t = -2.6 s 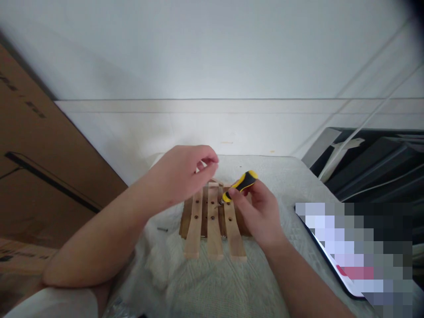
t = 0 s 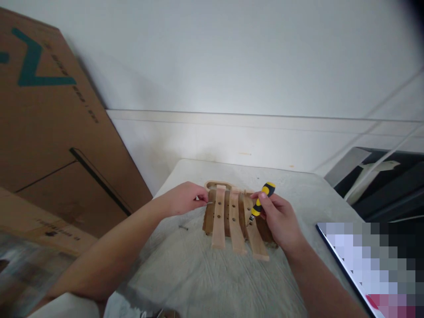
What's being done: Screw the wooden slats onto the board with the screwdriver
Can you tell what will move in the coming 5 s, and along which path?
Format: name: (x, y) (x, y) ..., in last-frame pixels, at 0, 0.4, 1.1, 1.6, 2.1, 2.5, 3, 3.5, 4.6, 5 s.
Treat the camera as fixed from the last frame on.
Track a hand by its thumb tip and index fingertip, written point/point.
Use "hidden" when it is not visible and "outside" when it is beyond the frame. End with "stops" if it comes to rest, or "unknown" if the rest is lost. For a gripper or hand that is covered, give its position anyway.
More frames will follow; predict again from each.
yellow and black screwdriver: (261, 201) (255, 201) (279, 189) (282, 198) (279, 199) (277, 197) (284, 196) (283, 197) (285, 197) (277, 190)
wooden board with three slats: (237, 217) (237, 217) (237, 217) (237, 216) (239, 210) (240, 203) (240, 206) stops
small metal screw: (209, 202) (210, 204) hidden hidden hidden hidden hidden hidden (257, 212) (256, 211)
left hand: (205, 204)/(206, 207) (206, 206)/(210, 206) (256, 217)/(256, 218) (243, 202)/(241, 206) (224, 192)/(224, 197) (239, 195)/(235, 200) (258, 205)/(259, 207) (258, 207)/(264, 210) (256, 215)/(256, 219) (255, 216)/(251, 219)
right hand: (257, 193)/(249, 199) (249, 200)/(248, 196) (284, 183)/(279, 184) (282, 184)/(277, 192) (279, 185)/(272, 190) (280, 183)/(270, 185) (277, 186)/(274, 188) (275, 187)/(272, 190) (290, 187)/(280, 194) (275, 190)/(272, 190)

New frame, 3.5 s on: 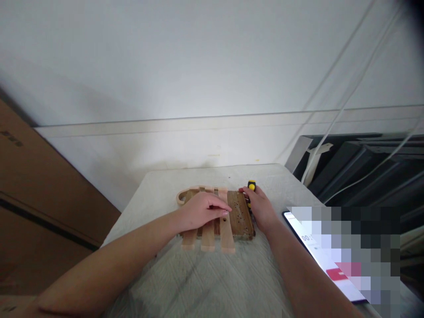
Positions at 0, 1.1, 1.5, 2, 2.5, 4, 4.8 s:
yellow and black screwdriver: (250, 195) (247, 199) (238, 194) (235, 195) (232, 197) (232, 194) (226, 193)
left hand: (227, 214)/(233, 215) (227, 222)/(227, 226) (226, 223)/(223, 228) stops
right hand: (242, 187)/(241, 190) (250, 188)/(243, 197) (236, 195)/(235, 195) (230, 199)/(231, 196) (228, 201)/(230, 196) (229, 198)/(225, 195) (229, 200)/(221, 195)

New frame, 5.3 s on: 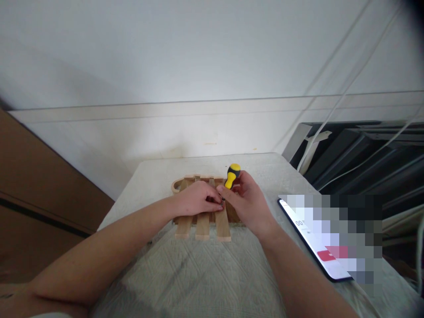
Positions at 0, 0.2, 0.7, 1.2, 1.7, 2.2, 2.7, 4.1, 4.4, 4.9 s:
yellow and black screwdriver: (230, 179) (222, 179) (222, 179) (219, 179) (229, 181) (230, 180) (230, 181) (219, 212) (215, 203) (196, 219)
right hand: (218, 187)/(224, 183) (221, 186)/(218, 181) (220, 187)/(218, 181) (220, 188)/(218, 181) (216, 190)/(223, 183) (218, 188)/(224, 182) (217, 189)/(225, 186) (225, 198)/(210, 182) (224, 203)/(209, 192) (209, 209)/(201, 200)

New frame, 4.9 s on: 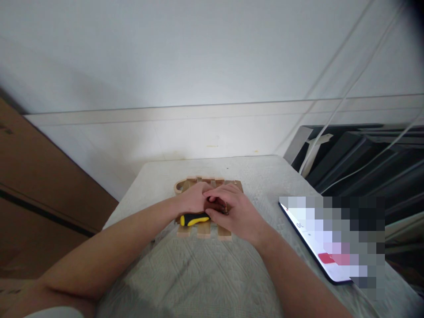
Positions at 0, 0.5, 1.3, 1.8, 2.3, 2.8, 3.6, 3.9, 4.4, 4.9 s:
yellow and black screwdriver: (197, 218) (200, 218) (213, 214) (238, 176) (229, 183) (225, 189) (227, 184) (228, 180) (228, 181) (215, 184)
right hand: (210, 209)/(202, 200) (206, 222)/(205, 215) (225, 212)/(217, 210) (232, 187)/(231, 181) (227, 194)/(222, 189) (223, 200)/(219, 193) (224, 194)/(222, 194) (221, 192)/(225, 188) (222, 192)/(225, 186) (218, 198)/(211, 186)

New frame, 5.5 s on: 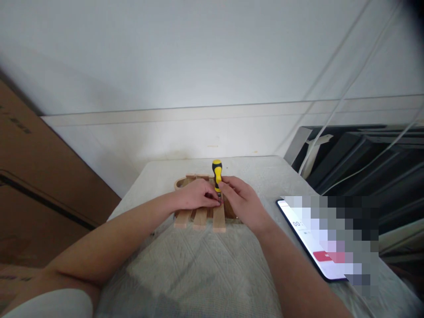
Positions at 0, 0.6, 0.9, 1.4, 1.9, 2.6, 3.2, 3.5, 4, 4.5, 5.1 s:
yellow and black screwdriver: (217, 177) (221, 178) (226, 176) (225, 176) (225, 176) (226, 177) (226, 177) (226, 179) (224, 177) (227, 179) (231, 180)
right hand: (218, 184)/(214, 185) (218, 188)/(219, 179) (216, 187)/(219, 184) (218, 186)/(219, 179) (218, 186)/(220, 184) (219, 186)/(222, 183) (219, 186)/(223, 182) (217, 187)/(225, 182) (220, 185)/(221, 180) (219, 187)/(223, 179) (221, 185)/(219, 182)

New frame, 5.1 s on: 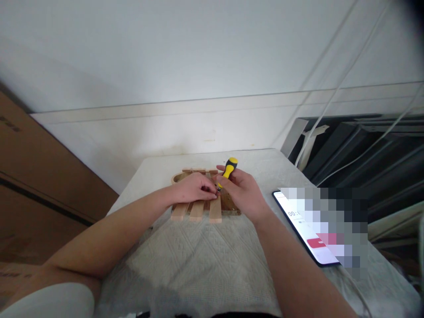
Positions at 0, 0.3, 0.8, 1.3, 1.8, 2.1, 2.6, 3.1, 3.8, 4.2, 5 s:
yellow and black screwdriver: (227, 173) (225, 173) (217, 171) (215, 171) (212, 173) (213, 173) (210, 171) (218, 174) (226, 173) (225, 174) (219, 172)

